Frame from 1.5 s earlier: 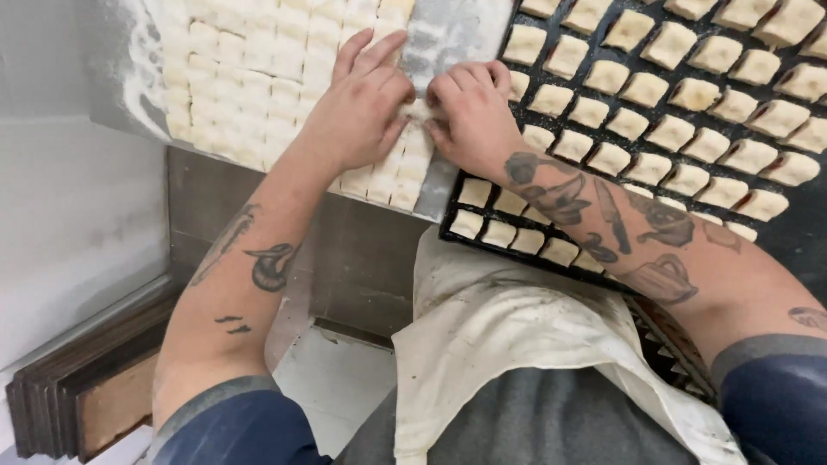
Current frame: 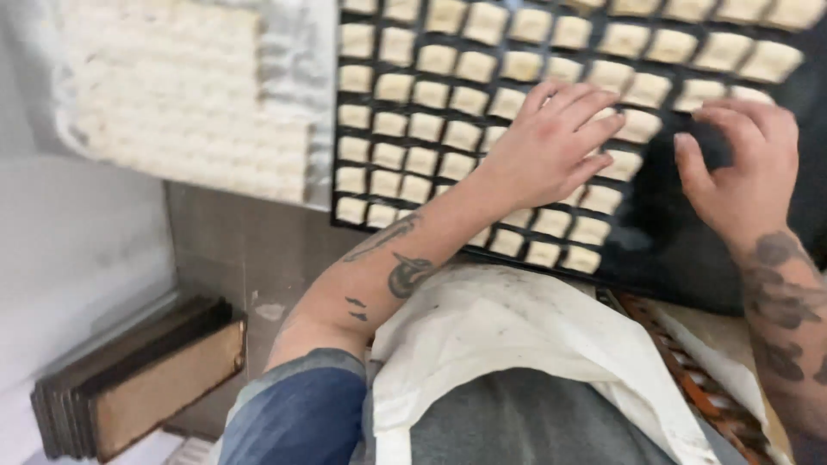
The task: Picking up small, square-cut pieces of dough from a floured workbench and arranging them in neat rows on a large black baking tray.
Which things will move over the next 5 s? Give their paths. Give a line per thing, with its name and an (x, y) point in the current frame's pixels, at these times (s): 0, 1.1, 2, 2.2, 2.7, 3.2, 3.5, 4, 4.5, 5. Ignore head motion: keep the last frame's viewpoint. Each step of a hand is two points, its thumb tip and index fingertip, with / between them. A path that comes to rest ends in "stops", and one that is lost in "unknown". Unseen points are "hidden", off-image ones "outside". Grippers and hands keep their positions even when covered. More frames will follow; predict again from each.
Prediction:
square dough piece: hidden (458, 117) (677, 140) stops
square dough piece: hidden (517, 129) (720, 150) stops
square dough piece: hidden hidden hidden hidden hidden (428, 162) (521, 169) (646, 179) stops
square dough piece: hidden hidden hidden hidden (350, 121) (621, 201) (705, 202) (678, 187) (687, 185) (687, 185)
left hand: (609, 160)/(621, 121) (461, 146)/(464, 94) (605, 197)/(614, 168) (328, 156)/(336, 138) (288, 142)/(293, 125) (440, 164)/(434, 129) (660, 227)/(729, 194) (648, 196)/(664, 177) (604, 226)/(631, 202) (261, 181)/(262, 162)
right hand: (684, 132)/(700, 116) (502, 147)/(517, 99) (663, 160)/(685, 151) (443, 174)/(440, 150) (347, 130)/(345, 116) (615, 207)/(630, 197) (690, 201)/(707, 192) (673, 200)/(690, 186) (660, 203)/(670, 195) (296, 186)/(303, 170)

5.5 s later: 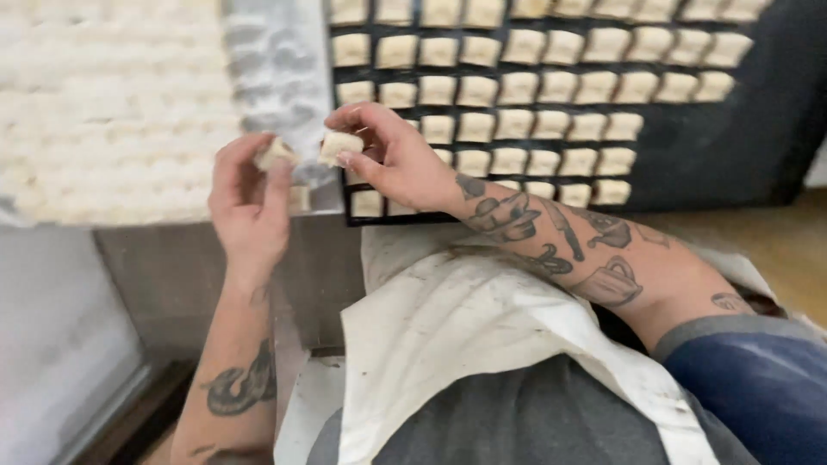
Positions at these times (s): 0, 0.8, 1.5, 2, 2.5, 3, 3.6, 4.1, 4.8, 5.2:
square dough piece: (274, 156) (696, 114) hidden hidden (689, 118) stops
square dough piece: (340, 147) (716, 117) hidden hidden (723, 121) stops
square dough piece: hidden hidden hidden (271, 169) (663, 171) (685, 152) hidden hidden hidden (677, 161)
square dough piece: hidden hidden (292, 200) (309, 164) (716, 163) (715, 152) stops
square dough piece: hidden hidden hidden hidden hidden hidden hidden hidden (180, 24) (640, 195)
square dough piece: hidden hidden hidden hidden hidden hidden hidden hidden outside (721, 174)
left hand: (284, 163)/(266, 139) (678, 125)/(673, 119) (267, 210)/(258, 181) (281, 177)/(273, 157) (643, 183)/(666, 152) (677, 169)/(670, 162) (671, 135)/(670, 124) (309, 86)/(308, 63) (206, 29)/(175, 0) (628, 209)/(643, 174)
right hand: (343, 155)/(332, 120) (691, 130)/(701, 121) (326, 210)/(324, 183) (303, 176)/(305, 154) (701, 175)/(708, 143) (692, 164)/(699, 158) (704, 142)/(709, 132) (462, 115)/(458, 92) (309, 20)/outside (707, 190)/(709, 156)

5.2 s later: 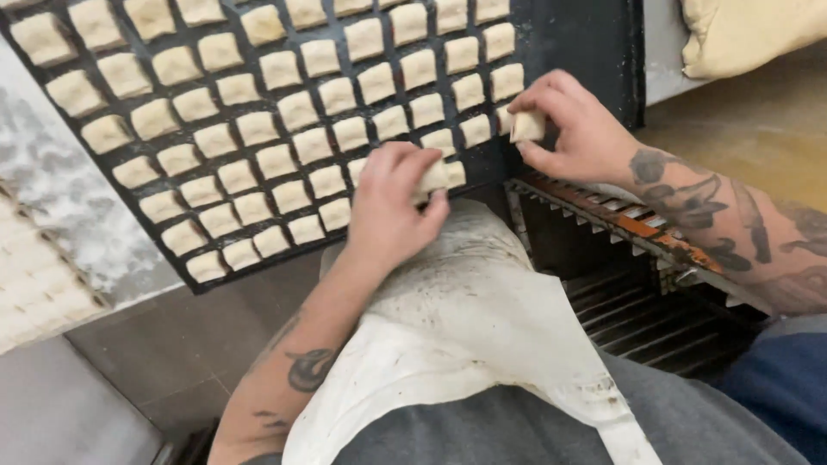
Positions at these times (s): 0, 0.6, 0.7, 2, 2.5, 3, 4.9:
square dough piece: (432, 178) (490, 158) (497, 159) stops
square dough piece: (526, 125) (508, 152) (518, 146) hidden (520, 165) stops
left hand: (437, 192)/(438, 153) (487, 163)/(483, 160) (467, 176)/(464, 167) (188, 38)/outside unknown
right hand: (526, 144)/(513, 111) (516, 154)/(518, 146) (503, 155)/(504, 138) (258, 29)/outside unknown

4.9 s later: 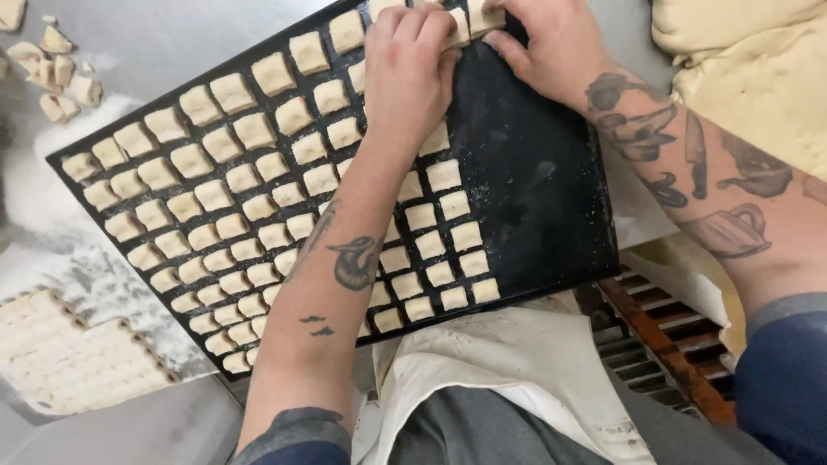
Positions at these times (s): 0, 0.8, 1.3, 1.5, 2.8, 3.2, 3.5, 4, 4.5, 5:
square dough piece: hidden hidden (85, 339) (64, 345) (472, 76) hidden hidden hidden hidden (468, 72)
square dough piece: hidden hidden (99, 329) (83, 334) (507, 66) hidden hidden hidden hidden (510, 56)
square dough piece: hidden hidden hidden hidden hidden hidden hidden (72, 357) (351, 245) (486, 113)
square dough piece: hidden hidden hidden hidden hidden hidden hidden (113, 331) (453, 183) (517, 99)
left hand: (446, 48)/(450, 35) (115, 315)/(113, 301) (93, 346)/(71, 341) (71, 346)/(55, 337) (472, 61)/(459, 46) (235, 280)/(224, 267) (126, 341)/(110, 333) (69, 365)/(49, 364) (353, 261)/(348, 235) (485, 128)/(481, 118)
right hand: (490, 33)/(494, 11) (181, 330)/(164, 310) (125, 322)/(98, 321) (103, 331)/(88, 319) (506, 74)/(513, 72) (381, 168)/(374, 135) (138, 339)/(132, 316) (123, 329)/(98, 323) (457, 199)/(437, 167) (519, 109)/(523, 100)

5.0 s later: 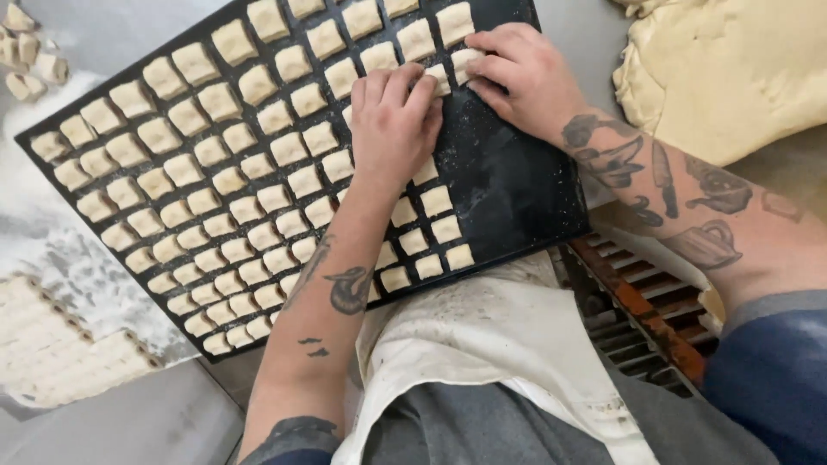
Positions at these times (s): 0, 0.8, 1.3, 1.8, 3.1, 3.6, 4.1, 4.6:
square dough piece: (437, 80) hidden hidden hidden (411, 93) stops
square dough piece: (467, 65) hidden hidden hidden (447, 76) stops
square dough piece: hidden hidden hidden (77, 352) (447, 118) stops
square dough piece: hidden hidden hidden (107, 327) (481, 102) stops
square dough piece: hidden hidden hidden hidden hidden hidden (126, 351) (192, 310)
square dough piece: hidden hidden hidden hidden hidden hidden (89, 377) (266, 289)
left hand: (435, 93)/(430, 83) (325, 253)/(322, 237) (118, 350)/(100, 342) (96, 349)/(57, 350) (459, 161)/(451, 125) (141, 348)/(112, 336) (136, 352)/(122, 354) (209, 312)/(176, 296)
right hand: (470, 75)/(472, 66) (441, 99)/(441, 85) (133, 336)/(123, 319) (123, 326)/(101, 310) (476, 126)/(481, 111) (179, 342)/(169, 328) (158, 338)/(139, 342) (322, 268)/(298, 239)

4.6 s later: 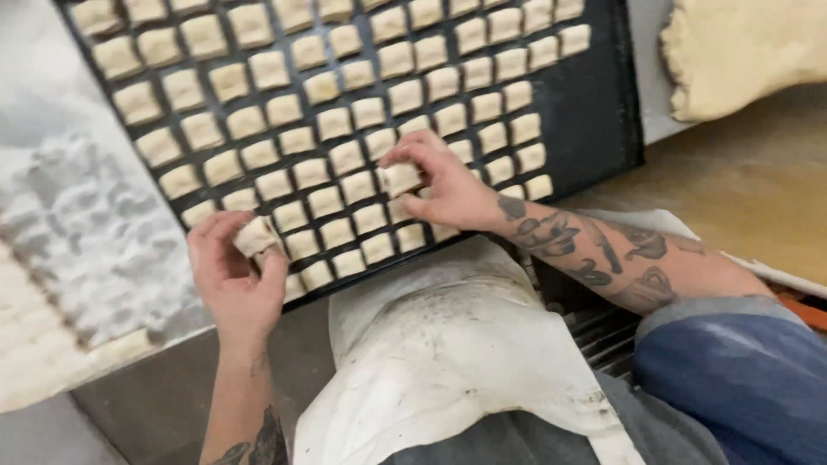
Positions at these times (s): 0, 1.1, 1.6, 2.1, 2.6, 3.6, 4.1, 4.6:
square dough piece: (257, 238) (558, 77) (558, 77) (558, 77) (558, 77) (558, 77) hidden hidden
square dough piece: (401, 178) (603, 63) (603, 63) (603, 63) (603, 63) hidden hidden hidden
square dough piece: (106, 354) (106, 354) (113, 352) (118, 350) (416, 182) (560, 111) stops
square dough piece: (134, 344) (134, 344) (134, 344) (147, 332) (511, 137) hidden hidden hidden
left hand: (271, 246)/(243, 215) (433, 209)/(445, 145) (109, 348)/(91, 330) (119, 362)/(114, 356) (435, 198)/(415, 157) (544, 113)/(537, 104) unknown
right hand: (402, 200)/(386, 162) (563, 214)/(563, 208) (256, 310)/(263, 301) (176, 332)/(148, 325) (505, 160)/(492, 120) (640, 31)/(607, 51) (131, 194)/(159, 195) (16, 195)/outside

